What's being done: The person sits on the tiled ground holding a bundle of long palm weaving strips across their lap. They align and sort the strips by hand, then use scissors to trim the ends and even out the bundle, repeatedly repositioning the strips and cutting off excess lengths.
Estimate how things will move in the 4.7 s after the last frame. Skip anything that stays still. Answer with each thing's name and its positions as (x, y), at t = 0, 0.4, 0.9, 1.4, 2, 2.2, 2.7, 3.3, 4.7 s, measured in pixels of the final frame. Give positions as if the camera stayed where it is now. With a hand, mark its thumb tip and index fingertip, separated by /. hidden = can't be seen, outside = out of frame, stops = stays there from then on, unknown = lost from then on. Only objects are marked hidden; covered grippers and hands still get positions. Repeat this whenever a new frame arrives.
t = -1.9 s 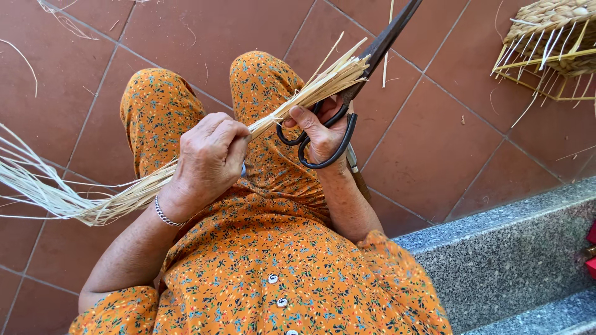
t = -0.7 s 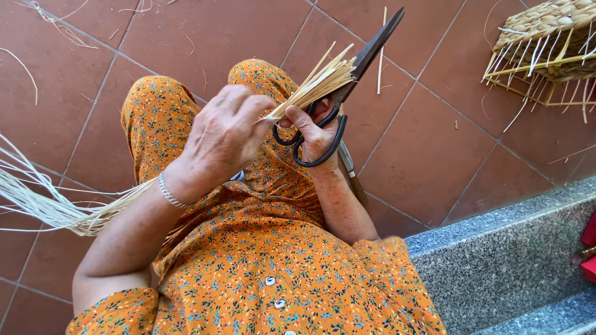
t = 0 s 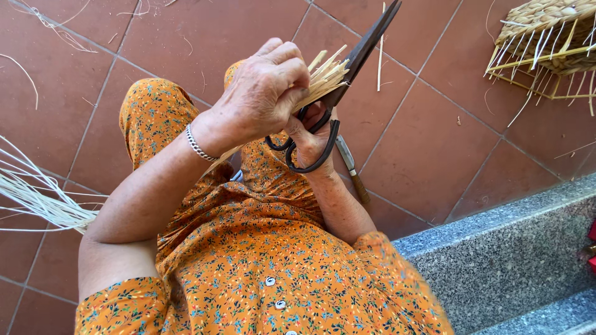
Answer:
bundle of long pale palm strips: (219, 162) (217, 153) (217, 140) (219, 143) (195, 153) (192, 142) (174, 147) (162, 142) (156, 140)
large black scissors: (335, 95) (330, 89) (355, 55) (354, 53) (348, 55) (351, 50) (351, 48) (352, 74) (222, 150)
left hand: (304, 92)/(299, 85) (295, 70)/(291, 45) (213, 153)/(207, 124) (216, 96)/(217, 102) (108, 126)/(88, 116) (183, 160)/(166, 148) (133, 143)/(142, 150) (128, 124)/(138, 127) (137, 125)/(145, 130)
right hand: (283, 116)/(293, 97) (285, 105)/(296, 89) (328, 71)/(337, 41) (327, 75)/(337, 39) (335, 50)/(335, 46) (334, 41)/(334, 42) (328, 41)/(331, 40) (338, 90)/(332, 68) (246, 130)/(223, 170)

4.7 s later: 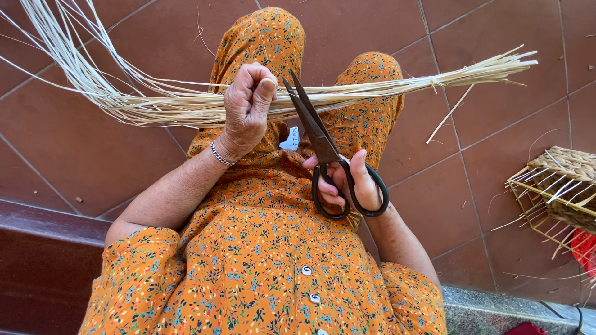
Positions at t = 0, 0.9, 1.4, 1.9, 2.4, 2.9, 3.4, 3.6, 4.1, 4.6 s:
bundle of long pale palm strips: (275, 102) (212, 88) (170, 53) (178, 60) (163, 17) (246, 73) (298, 93) (305, 85) (304, 94) (271, 86)
large black scissors: (325, 150) (339, 71) (317, 42) (326, 66) (357, 69) (454, 117) (432, 149) (422, 150) (410, 164) (439, 174)
left hand: (271, 81)/(268, 86) (106, 101)/(88, 80) (151, 66)/(139, 35) (177, 97)/(186, 99) (137, 15)/outside (230, 77)/(222, 46) (290, 108)/(275, 98) (322, 93)/(304, 89) (333, 100)/(332, 103) (308, 104)/(312, 108)
right hand: (368, 152)/(306, 163) (355, 86)/(351, 41) (320, 71)/(313, 28) (319, 104)/(320, 59) (341, 102)/(346, 65) (415, 131)/(438, 104) (402, 154)/(423, 135) (397, 156)/(417, 138) (397, 162)/(415, 152) (400, 188)/(437, 164)

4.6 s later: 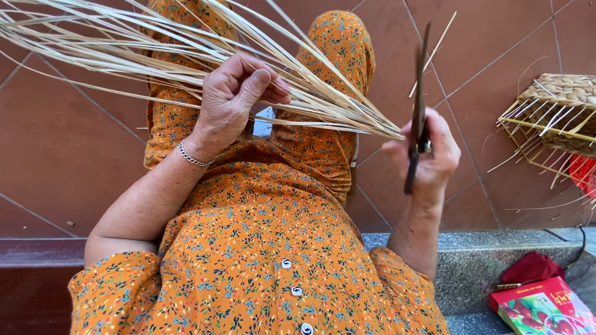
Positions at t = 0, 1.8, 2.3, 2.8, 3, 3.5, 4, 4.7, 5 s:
bundle of long pale palm strips: (219, 61) (219, 56) (174, 35) (175, 39) (178, 41) (200, 44) (224, 58) (214, 43) (219, 44)
large black scissors: (417, 121) (381, 91) (371, 79) (380, 72) (388, 67) (392, 82) (388, 82) (389, 84) (367, 129)
left hand: (263, 72)/(270, 76) (266, 88)/(278, 91) unknown
right hand: (379, 144)/(414, 110) (354, 109)/(393, 82) (351, 94)/(384, 66) (357, 93)/(385, 62) (361, 90)/(393, 61) (365, 103)/(396, 73) (360, 105)/(392, 71) (358, 105)/(393, 70) (380, 151)/(356, 118)

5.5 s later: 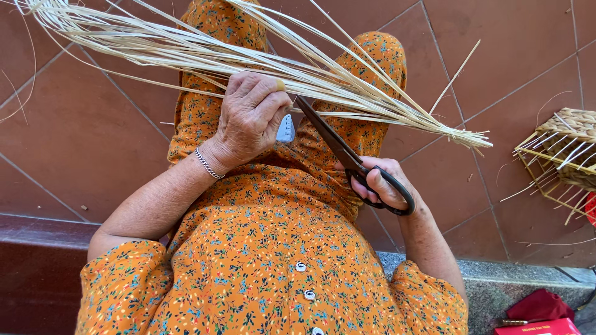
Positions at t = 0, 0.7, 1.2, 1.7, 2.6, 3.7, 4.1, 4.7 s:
bundle of long pale palm strips: (261, 67) (260, 69) (263, 66) (265, 68) (277, 72) (280, 71) (279, 71) (279, 65)
large black scissors: (352, 163) (345, 164) (346, 156) (357, 172) (344, 163) (332, 158) (349, 155) (344, 151)
left hand: (289, 106)/(285, 102) (286, 107)/(283, 103) (290, 110)/(283, 107) (292, 112)/(292, 88) (293, 105)/(288, 100) (280, 91)/(276, 92) (271, 52)/(260, 42) (299, 64)/(292, 64)
right hand: (372, 175)/(341, 166) (359, 174)/(334, 164) (378, 166)/(332, 157) (401, 193)/(341, 173) (389, 175)/(329, 173) (370, 167)/(314, 168) (393, 173)/(329, 160) (393, 164)/(322, 161)

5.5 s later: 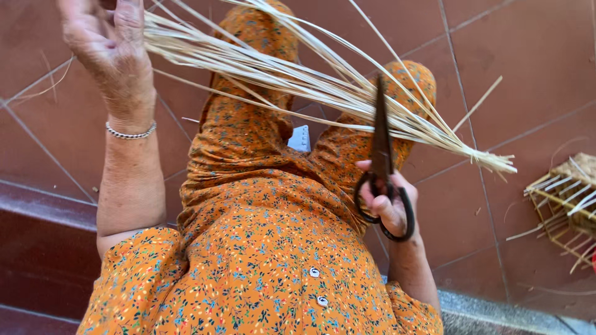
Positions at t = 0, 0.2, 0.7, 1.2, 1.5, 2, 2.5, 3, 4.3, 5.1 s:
bundle of long pale palm strips: (284, 76) (284, 76) (255, 66) (259, 70) (263, 71) (261, 67) (224, 52) (196, 46) (279, 123) (290, 113)
large black scissors: (381, 163) (409, 147) (369, 166) (357, 171) (358, 161) (375, 164) (379, 63) (355, 86) (495, 174) (466, 179)
left hand: outside (127, 30)/(119, 29) (276, 103)/(266, 92) (276, 113)/(271, 112) (275, 123)/(275, 123) (230, 112)/(227, 117) (139, 53)/(163, 54) (137, 51)/(120, 18) (280, 146)/(295, 145) (302, 109)/(300, 105)
right hand: (377, 196)/(363, 162) (369, 166)/(395, 135) (353, 192)/(371, 147) (360, 190)/(355, 161) (359, 177)/(355, 152) (365, 190)/(368, 144) (349, 109)/(389, 52) (342, 109)/(360, 71) (478, 174)/(502, 171) (442, 192)/(475, 178)

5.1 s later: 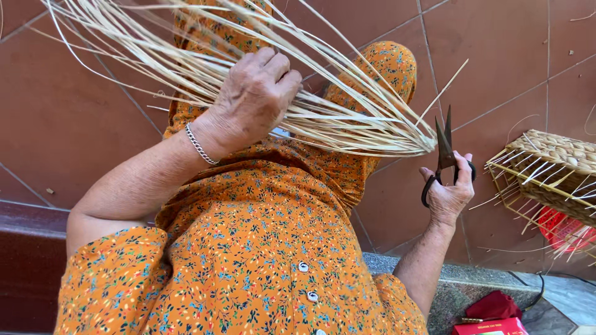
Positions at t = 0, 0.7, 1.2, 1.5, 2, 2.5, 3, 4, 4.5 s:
bundle of long pale palm strips: (279, 93) (257, 97) (258, 103) (257, 102) (255, 113) stops
large black scissors: (446, 156) (386, 175) (373, 170) (371, 173) (369, 172) (371, 169) (365, 174) (350, 169) (345, 166)
left hand: (292, 88)/(290, 84) (309, 92)/(305, 89) (289, 117)/(280, 112) (306, 125)/(290, 117) (287, 95)/(280, 99) (238, 105)/(233, 99) (262, 129)/(254, 125) (266, 126)/(257, 122) (267, 119)/(258, 117)
right hand: (423, 170)/(455, 155) (371, 204)/(392, 161) (364, 199)/(379, 159) (362, 202)/(374, 163) (361, 201)/(374, 162) (361, 198)/(377, 159) (355, 205)/(368, 162) (341, 197)/(355, 155) (339, 196)/(351, 151)

